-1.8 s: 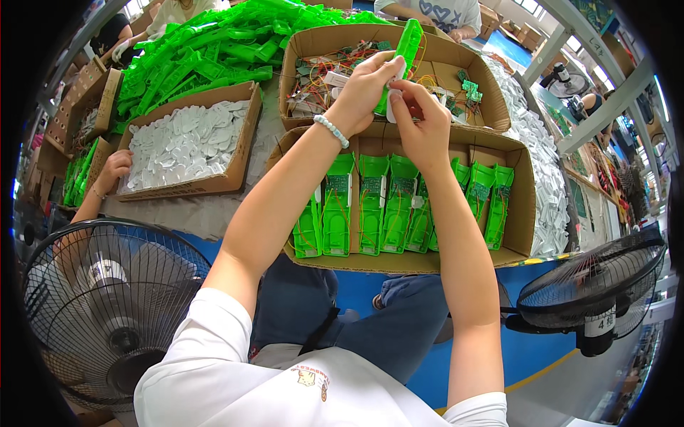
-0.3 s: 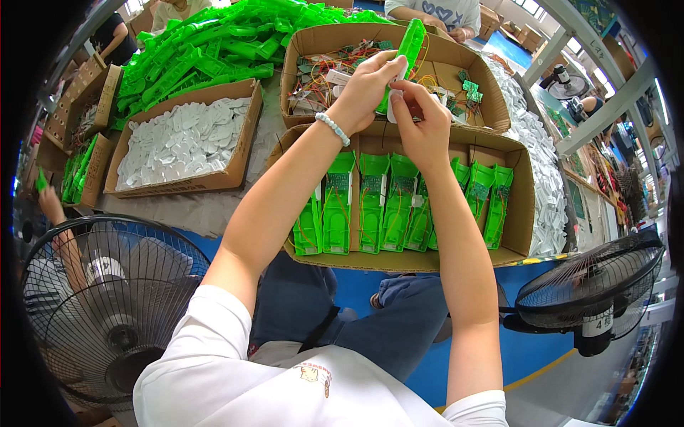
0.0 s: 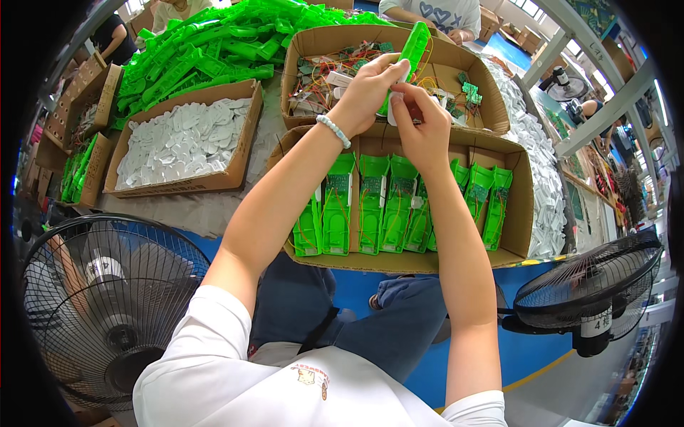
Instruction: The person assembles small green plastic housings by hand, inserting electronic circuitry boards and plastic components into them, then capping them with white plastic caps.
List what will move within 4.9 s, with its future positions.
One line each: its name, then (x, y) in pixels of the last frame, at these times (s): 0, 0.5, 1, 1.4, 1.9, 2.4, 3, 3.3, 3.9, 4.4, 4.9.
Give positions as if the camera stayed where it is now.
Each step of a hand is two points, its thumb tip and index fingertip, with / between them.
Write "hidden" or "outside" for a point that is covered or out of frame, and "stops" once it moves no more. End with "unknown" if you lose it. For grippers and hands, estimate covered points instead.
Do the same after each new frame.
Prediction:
green plastic housing with circuit board and wires: (404, 68) (404, 69) (404, 68) (408, 68) (409, 68) (413, 67) (419, 68) (421, 68) (422, 67) (423, 66) (419, 71)
small white plastic component: (393, 110) (393, 109) (392, 110) (393, 112) (393, 115) (388, 120) stops
left hand: (406, 62)/(411, 59) (406, 61)/(411, 58) (407, 63)/(411, 60) (412, 65)/(415, 59) (411, 66)/(414, 60) (414, 68)/(418, 62) (420, 73)/(422, 64) (421, 72)/(422, 64) (422, 74)/(418, 62) (425, 75)/(416, 60) (419, 74)/(421, 68)

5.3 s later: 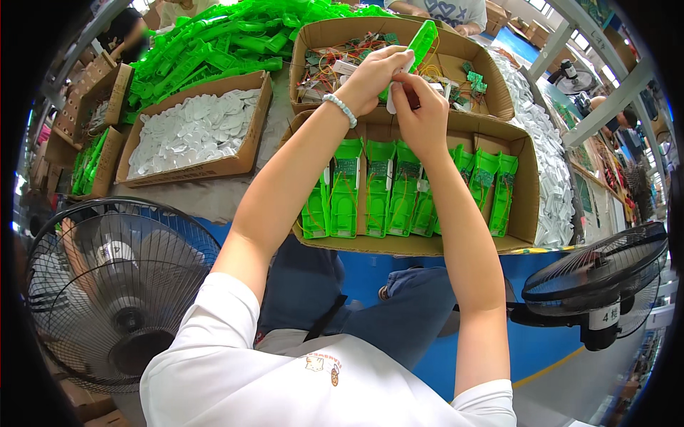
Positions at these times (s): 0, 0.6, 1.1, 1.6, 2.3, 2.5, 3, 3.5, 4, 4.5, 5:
green plastic housing with circuit board and wires: (410, 60) (409, 61) (407, 57) (401, 57) (399, 57) (397, 57) (385, 52) stops
small white plastic component: (392, 100) (409, 82) (420, 73) (423, 74) (414, 89) (410, 90) (410, 89) hidden hidden hidden hidden
left hand: (409, 53)/(416, 54) (400, 50)/(411, 54) (393, 47)/(412, 51) (384, 45)/(406, 51) (382, 45)/(402, 50) (382, 45)/(402, 50) (369, 39)/(393, 47) stops
right hand: (396, 86)/(397, 78) (418, 74)/(420, 68) (430, 70)/(434, 61) (432, 74)/(436, 66) (425, 89)/(422, 75) (416, 97)/(415, 86) (417, 92)/(416, 83) (406, 66)/(416, 58) (421, 64)/(424, 59) (413, 80)/(418, 69) (418, 66)/(421, 64)

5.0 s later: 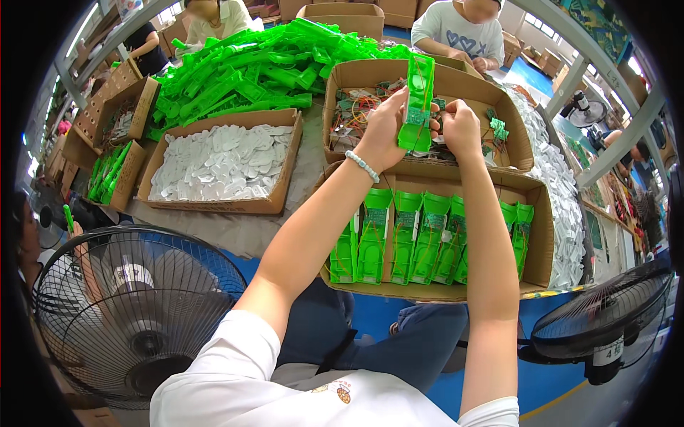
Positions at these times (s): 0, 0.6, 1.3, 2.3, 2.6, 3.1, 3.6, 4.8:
green plastic housing with circuit board and wires: (418, 104) (442, 145) (408, 178) (398, 198) stops
left hand: (403, 87)/(427, 93) (427, 107)/(429, 83) (439, 127)/(453, 125) (442, 143)/(453, 130) (445, 147)/(452, 129) (446, 146)/(454, 130) (446, 151)/(454, 132) (440, 152)/(450, 131)

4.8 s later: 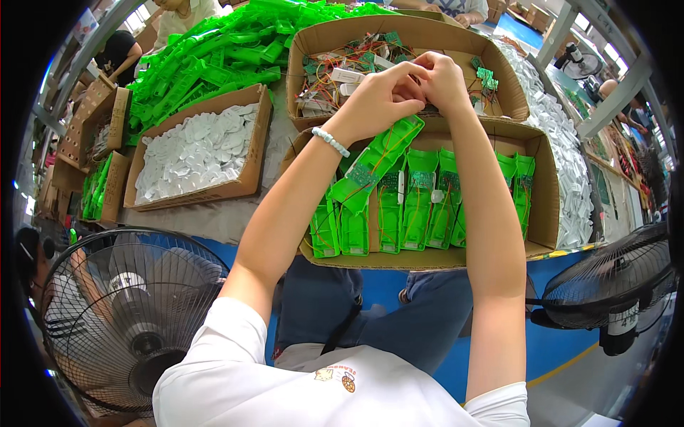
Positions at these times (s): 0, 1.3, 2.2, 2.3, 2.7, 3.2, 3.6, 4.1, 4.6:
left hand: (419, 104)/(427, 80) (405, 90)/(411, 79) (413, 93)/(416, 83) stops

